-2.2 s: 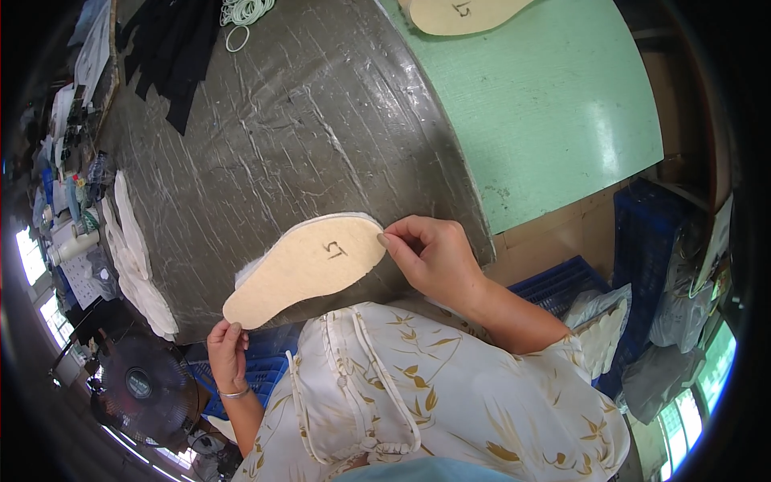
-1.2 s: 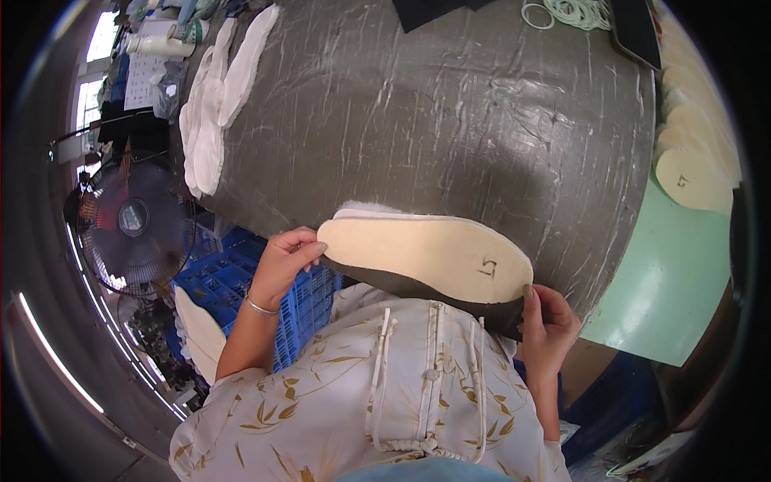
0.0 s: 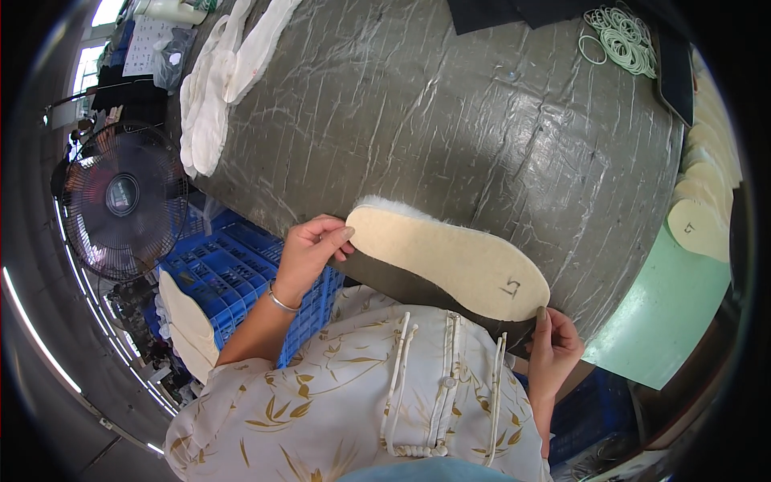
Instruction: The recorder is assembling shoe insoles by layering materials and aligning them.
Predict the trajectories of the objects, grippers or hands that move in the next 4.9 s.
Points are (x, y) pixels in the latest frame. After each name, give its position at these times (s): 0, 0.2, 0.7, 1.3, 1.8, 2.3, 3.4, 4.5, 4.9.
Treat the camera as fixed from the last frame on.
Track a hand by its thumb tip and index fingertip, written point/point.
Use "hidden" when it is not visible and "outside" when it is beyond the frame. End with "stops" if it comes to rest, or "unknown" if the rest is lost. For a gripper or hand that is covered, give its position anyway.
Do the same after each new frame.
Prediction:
beige foam insole: (451, 258) (451, 256) (448, 252) (453, 262) (475, 291) (468, 271) (334, 317) (263, 392) (276, 391)
white furry insole lining: (416, 212) (416, 212) (416, 212) (416, 212) (429, 207) (451, 216) (333, 213) (296, 182) (306, 179)
left hand: (348, 232)/(353, 234) (347, 230)/(351, 226) (343, 228)/(348, 224) (350, 228)/(365, 228) (383, 222)/(383, 215) (386, 209)/(369, 174) (230, 253)/(198, 162) (194, 325)/(188, 307) (236, 353)/(192, 316)
right hand: (543, 311)/(539, 313) (542, 312)/(539, 313) (543, 307)/(539, 310) (360, 274)/(386, 257) (400, 246)/(414, 251) (507, 287)/(505, 304) (389, 378)/(376, 277) (251, 392)/(199, 391) (269, 376)/(221, 370)

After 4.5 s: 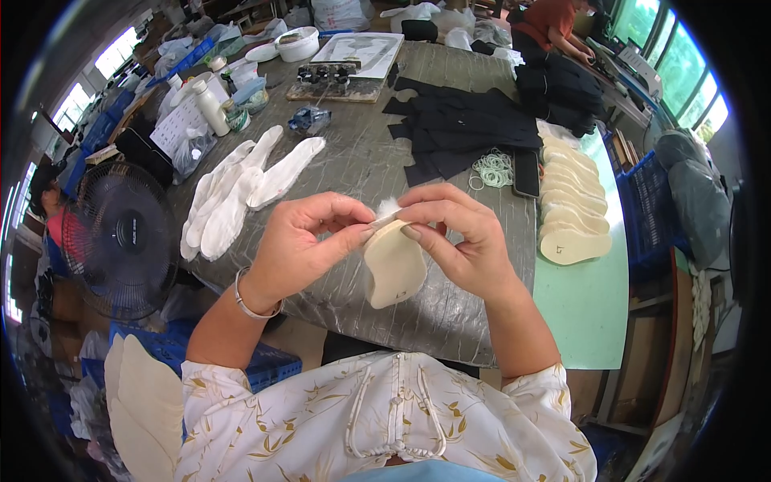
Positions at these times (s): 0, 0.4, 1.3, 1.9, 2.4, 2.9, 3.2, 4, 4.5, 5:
beige foam insole: (395, 263) (398, 267) (395, 275) (396, 261) (396, 247) (391, 271) (390, 279) (391, 272) (391, 269) (399, 258)
white furry insole lining: (385, 214) (387, 216) (375, 272) (385, 255) (417, 222) (388, 229) (379, 255) (370, 272) (374, 269) (391, 235)
left hand: (366, 233)/(369, 223) (377, 253)/(381, 219) (381, 238)/(394, 231) (401, 220)/(406, 226) (397, 203)/(397, 206) (373, 181)/(374, 184) (393, 213)/(392, 210) (400, 211)/(402, 212) (404, 206)/(405, 216) (390, 271)/(394, 227)
right hand: (413, 230)/(405, 218) (415, 230)/(407, 219) (433, 228)/(428, 218) (423, 230)/(418, 220) (418, 257)/(414, 252) (432, 262)/(429, 257) (425, 235)/(419, 228) (430, 222)/(423, 217) (430, 215)/(426, 209) (424, 238)/(420, 229)

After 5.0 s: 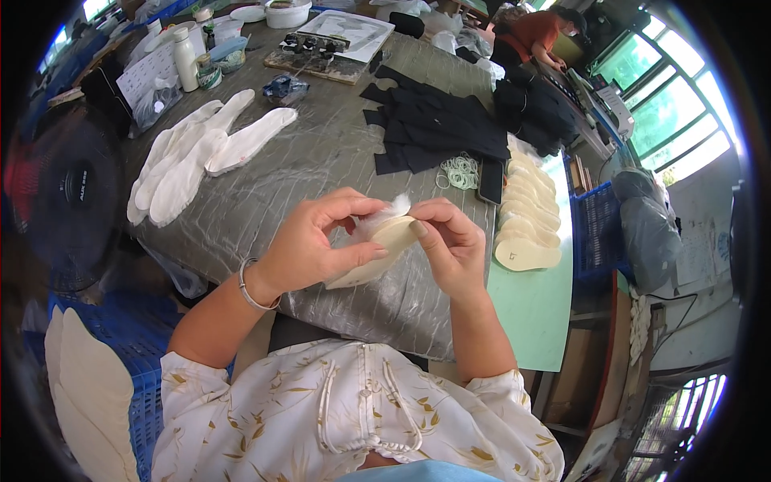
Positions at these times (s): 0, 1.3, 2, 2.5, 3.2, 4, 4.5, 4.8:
beige foam insole: (385, 245) (377, 261) (348, 249) (353, 269) (387, 259) (380, 285) (378, 288) (374, 290)
white furry insole lining: (376, 221) (385, 238) (375, 261) (370, 278) (387, 274) (382, 295) (379, 298) (376, 299)
left hand: (376, 257)/(385, 212) (363, 253)/(371, 232) (364, 178)/(381, 176) (400, 191)/(416, 195) (360, 285)/(358, 273) (365, 296)/(366, 291) stops
right hand: (413, 227)/(411, 218) (393, 265)/(411, 237) (410, 216)/(406, 193) (416, 226)/(406, 216) (449, 260)/(447, 253) (419, 292)/(420, 282) (409, 298)/(408, 290) (387, 301)/(386, 290)

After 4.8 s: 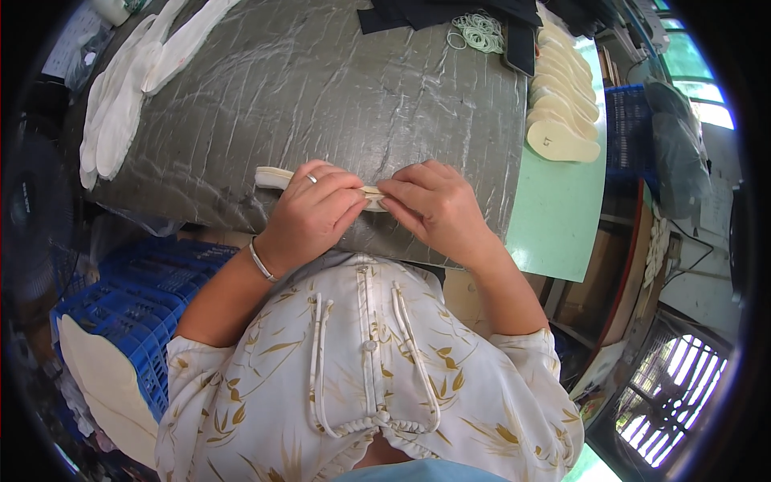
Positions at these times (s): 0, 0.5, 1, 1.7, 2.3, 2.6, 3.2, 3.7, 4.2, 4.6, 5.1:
beige foam insole: (369, 190) (359, 182) (357, 186) (337, 174) (333, 150) (328, 131) (364, 57) (362, 158) (357, 166) (358, 173) (350, 173)
white furry insole lining: (372, 204) (357, 194) (355, 198) (336, 190) (328, 174) (323, 149) (359, 123) (364, 174) (359, 180) (361, 184) (355, 185)
left hand: (361, 204)/(359, 197) (348, 213)/(341, 180) (335, 197)/(338, 181) (311, 178)/(318, 161) (292, 155)/(296, 125) (268, 137)/(290, 113) (323, 143)/(323, 32) (332, 176)/(344, 160) (347, 196)/(351, 163) (347, 183)/(353, 169) (344, 181)/(351, 167)
right hand: (388, 205)/(386, 190) (394, 198)/(394, 191) (377, 206)/(378, 188) (351, 186)/(352, 176) (342, 161)/(345, 157) (376, 160)/(376, 142) (435, 91)/(423, 75) (453, 163)/(445, 149) (410, 170)/(410, 165) (389, 182)/(389, 164) (368, 181)/(369, 169)

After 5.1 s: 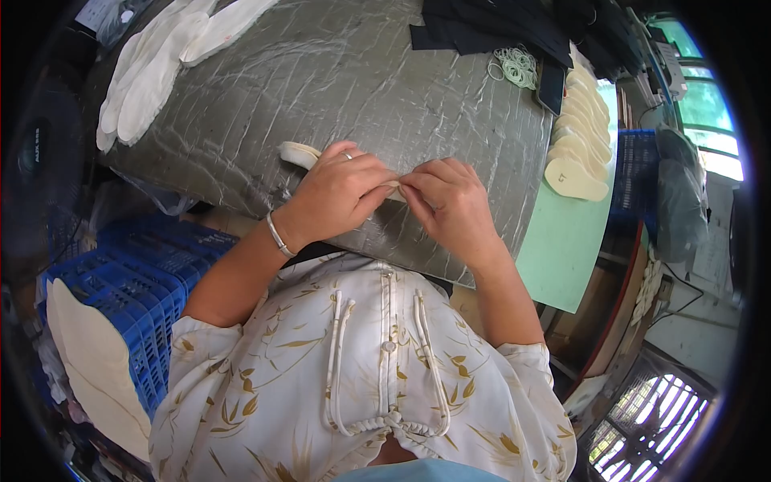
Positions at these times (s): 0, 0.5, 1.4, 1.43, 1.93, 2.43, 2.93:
beige foam insole: (390, 183) (370, 174) (359, 177) (359, 175) (354, 167) (351, 165) (346, 165)
white furry insole lining: (393, 195) (369, 185) (356, 189) (355, 188) (351, 180) (346, 180) (340, 175)
left hand: (382, 190)/(391, 178) (327, 178)/(337, 150) (338, 179)/(343, 163) (338, 178)/(343, 163) (337, 178)/(344, 161) (337, 173)/(344, 159) (326, 171)/(337, 140)
right hand: (407, 194)/(410, 182) (406, 189)/(404, 176) (373, 186)/(380, 183) (372, 186)/(379, 182) (367, 180)/(372, 177) (354, 181)/(362, 172) (356, 175)/(364, 174)

